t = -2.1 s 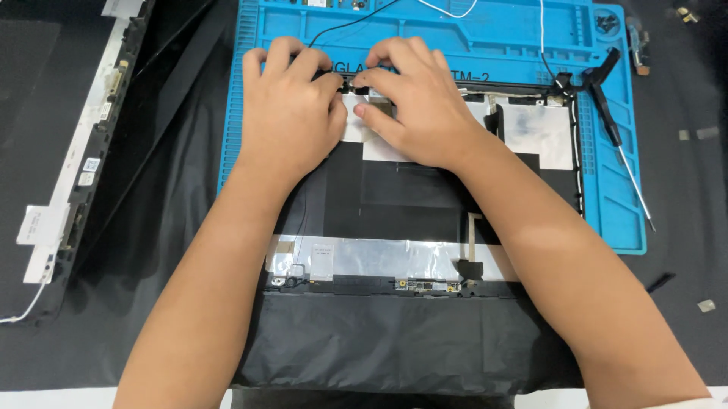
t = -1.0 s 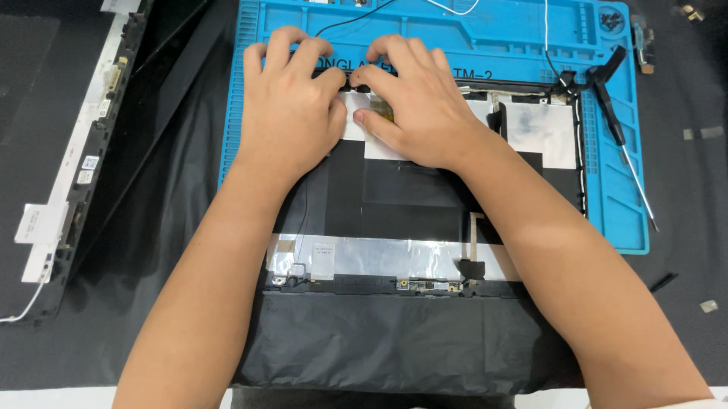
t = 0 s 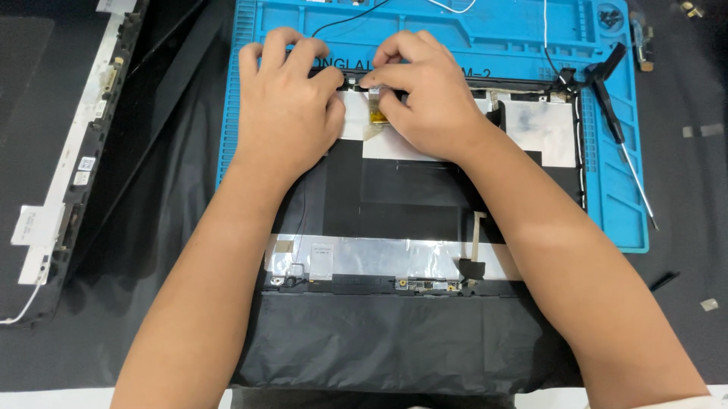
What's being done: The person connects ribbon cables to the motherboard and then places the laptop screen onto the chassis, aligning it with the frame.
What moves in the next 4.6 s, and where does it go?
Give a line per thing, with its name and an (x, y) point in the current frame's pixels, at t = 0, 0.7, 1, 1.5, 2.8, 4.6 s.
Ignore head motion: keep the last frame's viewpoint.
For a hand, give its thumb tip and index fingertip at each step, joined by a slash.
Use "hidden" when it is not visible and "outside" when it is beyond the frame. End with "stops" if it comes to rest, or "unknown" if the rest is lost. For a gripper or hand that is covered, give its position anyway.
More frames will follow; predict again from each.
left hand: (326, 94)/(330, 90) (325, 97)/(332, 83) (333, 98)/(335, 87) (338, 110)/(352, 89) stops
right hand: (387, 94)/(366, 86) (391, 88)/(374, 81) (390, 91)/(374, 83) (389, 90)/(373, 84) (387, 83)/(380, 77) unknown

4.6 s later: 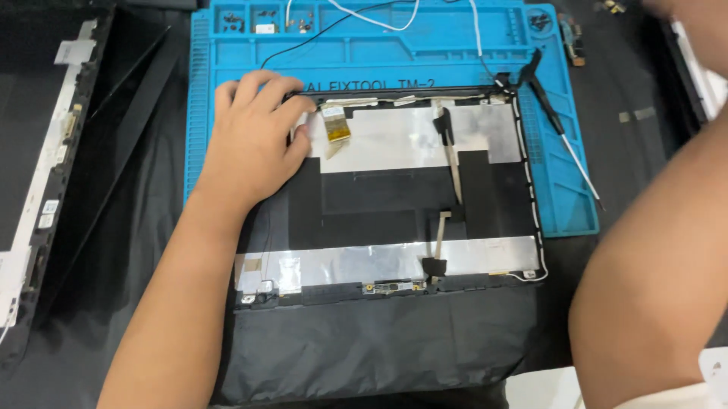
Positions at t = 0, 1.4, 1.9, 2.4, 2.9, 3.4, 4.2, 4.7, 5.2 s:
white-backed laptop LCD panel: (708, 80) (708, 80) (708, 80) (708, 80) (708, 80) outside outside outside outside
left hand: (302, 130)/(308, 110) (302, 133)/(309, 113) (307, 133)/(312, 111) (309, 132)/(315, 111) (306, 125)/(309, 110) (300, 125)/(300, 113) (270, 131)/(275, 117) (299, 125)/(298, 112) (301, 122)/(302, 110)

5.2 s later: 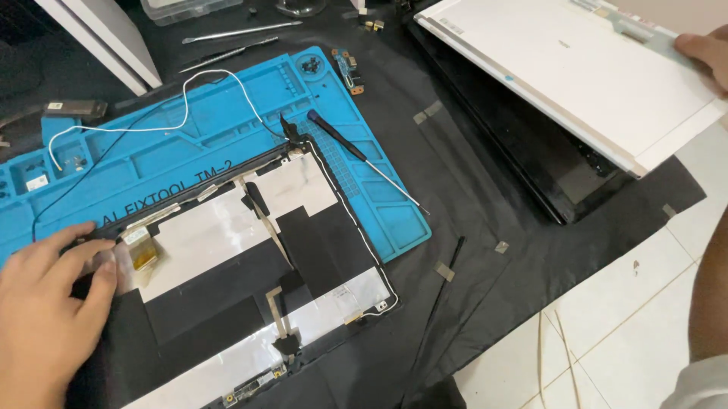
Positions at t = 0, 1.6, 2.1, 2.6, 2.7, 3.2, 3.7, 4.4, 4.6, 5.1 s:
white-backed laptop LCD panel: (574, 66) hidden hidden hidden (292, 408) (209, 282) (197, 264) (216, 328) (199, 349) (128, 385)
left hand: (106, 266)/(104, 253) (102, 275)/(100, 259) (104, 280)/(93, 260) (65, 332)/(55, 300) (25, 354)/(5, 329) outside (15, 403)/outside outside outside outside

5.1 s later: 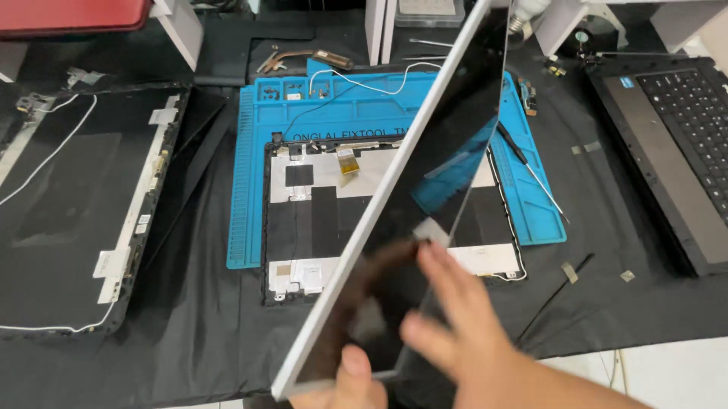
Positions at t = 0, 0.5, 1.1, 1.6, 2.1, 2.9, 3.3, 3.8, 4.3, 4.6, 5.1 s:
white-backed laptop LCD panel: (409, 210) (363, 269) (415, 206) (391, 97) (371, 82) (343, 71) (327, 76) (266, 96) (268, 101) (266, 102) (274, 101)
display ribbon cable with yellow connector: (348, 165) (348, 165) (348, 165) (348, 165) (348, 165) (344, 168) (343, 171) (341, 158) (340, 141) stops
left hand: (362, 349)/(373, 278) (329, 404)/(306, 381) (251, 188)/(250, 178) (294, 92)/(281, 56) (282, 103)/(261, 82) (242, 76)/(241, 67) (232, 93)/(227, 79) (210, 130)/(199, 112) (227, 138)/(218, 125) (230, 141)/(222, 128) (234, 142)/(228, 133)
right hand: (406, 391)/(421, 297) (485, 321)/(495, 317) (531, 193)/(542, 190) (479, 127)/(481, 104) (476, 125)/(496, 92) (351, 179)/(340, 159) (353, 176)/(337, 165) (342, 165)/(330, 156) (339, 137)/(338, 132) (331, 143)/(335, 127) (327, 154)/(326, 135)

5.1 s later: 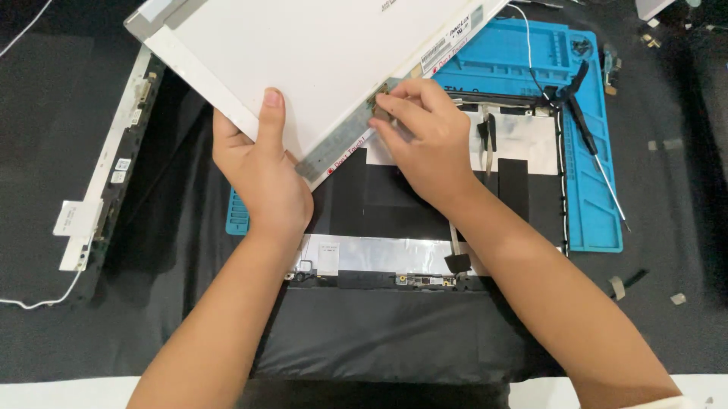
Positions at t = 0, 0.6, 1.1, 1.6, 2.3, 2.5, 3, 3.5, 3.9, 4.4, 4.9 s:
white-backed laptop LCD panel: (324, 45) (342, 52) (342, 51) (358, 57) (357, 59) (365, 61) (362, 62) (363, 63) (369, 63) (366, 60) (364, 56)
left hand: (269, 94)/(261, 79) (279, 92)/(269, 70) (285, 94)/(273, 70) (316, 119)/(305, 103) (318, 113)/(302, 90) (322, 111)/(302, 87) (320, 112)/(309, 86) (322, 111)/(310, 83) (326, 110)/(312, 87) (324, 107)/(314, 82) (316, 95)/(305, 69)
right hand: (374, 122)/(380, 99) (384, 124)/(383, 120) (391, 115)/(390, 114) (397, 113)/(395, 109) (395, 111)/(393, 106) (398, 110)/(396, 106) (401, 113)/(406, 105) (399, 108)/(401, 104) (408, 109)/(397, 98) (405, 108)/(398, 100) (400, 109)/(392, 91)

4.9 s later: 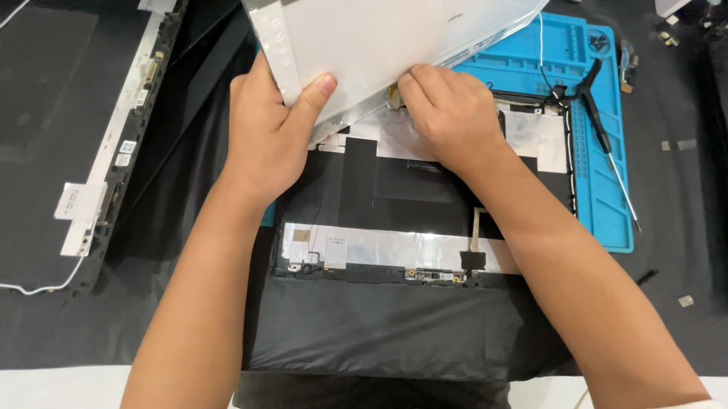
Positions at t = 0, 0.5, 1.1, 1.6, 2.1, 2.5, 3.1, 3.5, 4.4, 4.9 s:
white-backed laptop LCD panel: (381, 36) (383, 39) (378, 36) (382, 35) (380, 37) (380, 37) (377, 38) (441, 54) (433, 184) (429, 186)
left hand: (330, 75)/(319, 48) (331, 83)/(321, 54) (342, 100)/(339, 91) (336, 94)/(336, 83) (333, 94)/(334, 79) (333, 96)/(334, 81) (326, 95)/(326, 83) (325, 107)/(322, 82) (270, 148)/(329, 117) (423, 273)/(451, 203)
right hand: (413, 96)/(406, 77) (410, 90)/(422, 84) (415, 92)/(409, 81) (413, 94)/(410, 77) (407, 98)/(406, 80) (422, 107)/(429, 93) unknown

